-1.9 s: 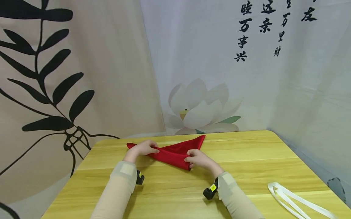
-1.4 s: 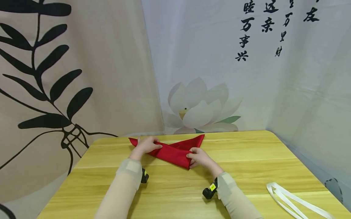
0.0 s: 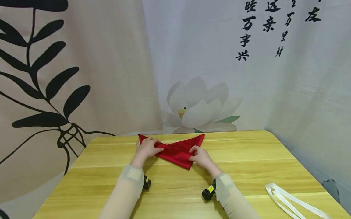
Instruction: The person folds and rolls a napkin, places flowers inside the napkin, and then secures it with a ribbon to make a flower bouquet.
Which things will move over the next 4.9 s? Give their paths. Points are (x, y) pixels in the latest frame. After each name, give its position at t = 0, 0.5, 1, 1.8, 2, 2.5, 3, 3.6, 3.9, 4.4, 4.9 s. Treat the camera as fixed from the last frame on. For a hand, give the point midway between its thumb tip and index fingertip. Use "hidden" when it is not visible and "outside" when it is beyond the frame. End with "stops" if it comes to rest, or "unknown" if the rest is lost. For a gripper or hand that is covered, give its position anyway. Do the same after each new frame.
right hand: (186, 156) (185, 158) (186, 160) (182, 161) (182, 162) (183, 167) (184, 164) (184, 163) (184, 159) (183, 163) (185, 162)

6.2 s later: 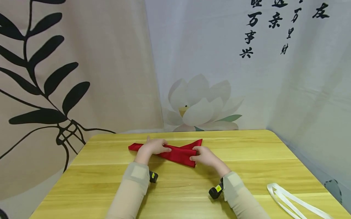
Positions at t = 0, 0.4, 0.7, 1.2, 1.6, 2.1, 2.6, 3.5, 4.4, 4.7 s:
right hand: (187, 156) (189, 156) (190, 156) (191, 154) (191, 154) (191, 154) (191, 154) (191, 154) (187, 162) (186, 168)

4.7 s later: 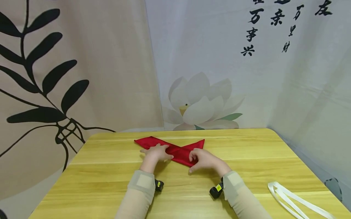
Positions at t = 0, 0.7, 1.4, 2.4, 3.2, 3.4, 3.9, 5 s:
red satin napkin: (176, 153) (176, 152) (176, 152) (174, 150) (177, 149) (177, 150) (169, 146) (174, 148)
left hand: (168, 151) (168, 151) (165, 153) (166, 145) (170, 143) (171, 143) (187, 153) (183, 160)
right hand: (187, 167) (189, 162) (191, 159) (194, 150) (197, 151) (196, 151) (195, 152) (191, 152)

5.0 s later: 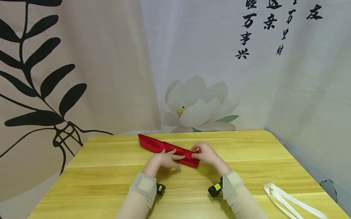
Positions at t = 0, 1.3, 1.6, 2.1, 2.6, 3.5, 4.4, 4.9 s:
left hand: (180, 162) (176, 161) (170, 157) (161, 153) unknown
right hand: (188, 154) (185, 165) (184, 164) (184, 161) (184, 166) (186, 159) stops

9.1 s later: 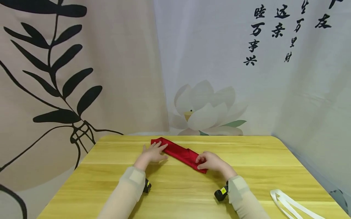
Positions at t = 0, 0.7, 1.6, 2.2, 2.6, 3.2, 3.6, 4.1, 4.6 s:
red satin napkin: (179, 153) (179, 157) (180, 166) (183, 170) (184, 173) stops
left hand: (164, 150) (168, 152) (173, 157) (177, 160) (178, 163) (179, 163) (179, 160) (186, 149) (213, 144)
right hand: (193, 165) (188, 171) (180, 185) (180, 194) (181, 198) (181, 198) (182, 196) (197, 179) (236, 169)

